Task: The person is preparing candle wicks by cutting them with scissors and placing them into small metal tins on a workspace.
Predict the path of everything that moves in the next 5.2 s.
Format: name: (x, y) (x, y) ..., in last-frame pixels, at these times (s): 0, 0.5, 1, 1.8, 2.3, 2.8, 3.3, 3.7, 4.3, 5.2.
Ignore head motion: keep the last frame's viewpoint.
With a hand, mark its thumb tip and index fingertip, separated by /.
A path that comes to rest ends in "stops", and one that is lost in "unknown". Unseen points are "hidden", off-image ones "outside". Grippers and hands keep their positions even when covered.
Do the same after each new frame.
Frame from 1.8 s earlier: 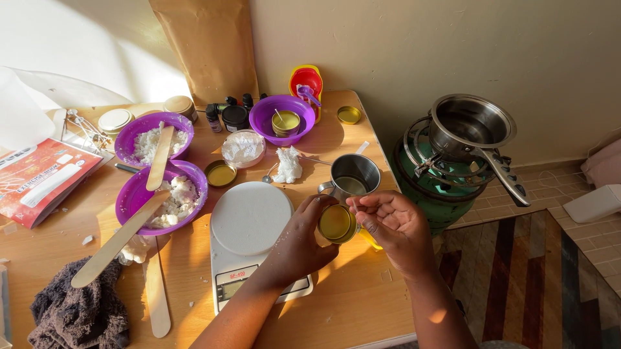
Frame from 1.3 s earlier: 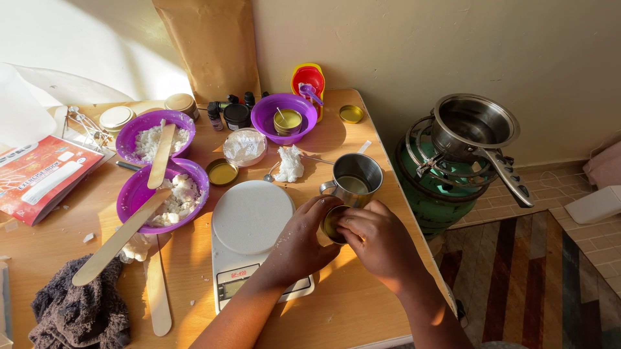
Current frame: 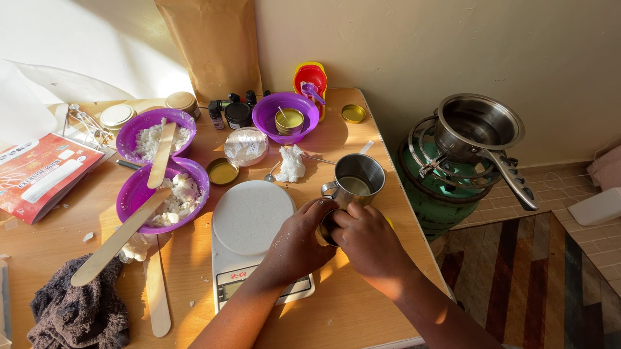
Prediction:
small gold metal tin: (330, 227) (323, 217) (322, 209) (328, 215) stops
left hand: (330, 245)/(338, 206) (323, 235)/(324, 196) (322, 225)/(321, 184) (327, 230)/(332, 195) stops
right hand: (340, 226)/(346, 244) (350, 218)/(331, 225) (322, 208)/(323, 179) (338, 207)/(326, 191) (334, 215)/(326, 191) (323, 214)/(325, 191) (338, 207)/(327, 188) (332, 208)/(325, 187) (328, 212)/(329, 184) (333, 212)/(331, 180)

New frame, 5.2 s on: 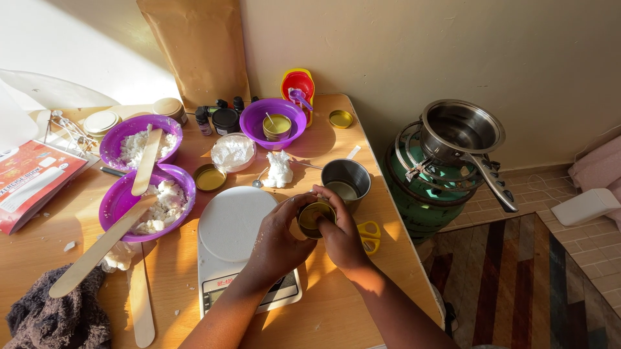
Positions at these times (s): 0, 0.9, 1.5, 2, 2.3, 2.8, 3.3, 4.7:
right hand: (319, 216)/(316, 185) (322, 211)/(315, 189) (316, 212)/(313, 190) (315, 214)/(311, 190) (316, 215)/(311, 191) (315, 220)/(312, 190) (308, 214)/(307, 211) (313, 217)/(316, 223)

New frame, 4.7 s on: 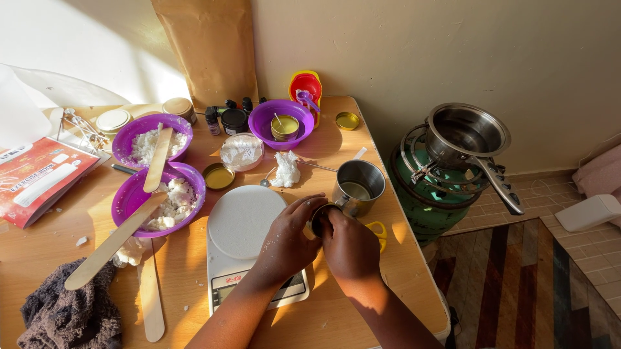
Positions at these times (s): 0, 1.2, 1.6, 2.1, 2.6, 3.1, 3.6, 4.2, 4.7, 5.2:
right hand: (322, 218)/(325, 223) (324, 219)/(323, 229) (325, 222)/(324, 235) (323, 228)/(314, 229) (329, 223)/(321, 215) (327, 221)/(320, 212) (328, 221)/(320, 212) (330, 223)/(320, 211) (328, 224)/(322, 220) (328, 224)/(323, 224)

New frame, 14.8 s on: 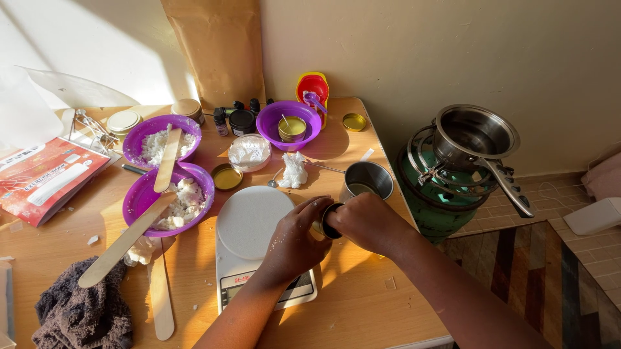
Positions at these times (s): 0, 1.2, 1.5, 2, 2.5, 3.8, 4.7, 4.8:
small gold metal tin: (329, 220) (326, 217) (327, 218) (327, 217) (328, 219) (333, 227) (334, 249) (334, 249)
small clear adhesive wick sticker: hidden hidden hidden hidden hidden (348, 198) (335, 223) (332, 218)
left hand: (327, 237)/(333, 199) (324, 233)/(329, 195) (324, 234)/(330, 196) (324, 233)/(329, 196) (324, 235)/(331, 198) (332, 246)/(334, 205) (332, 221)/(332, 218) (332, 220)/(328, 216)
right hand: (344, 223)/(339, 221) (331, 223)/(330, 217) (332, 222)/(334, 218) (335, 222)/(333, 219) (337, 221)/(334, 216) (357, 201)/(354, 199) (342, 221)/(337, 220) (340, 222)/(337, 218)

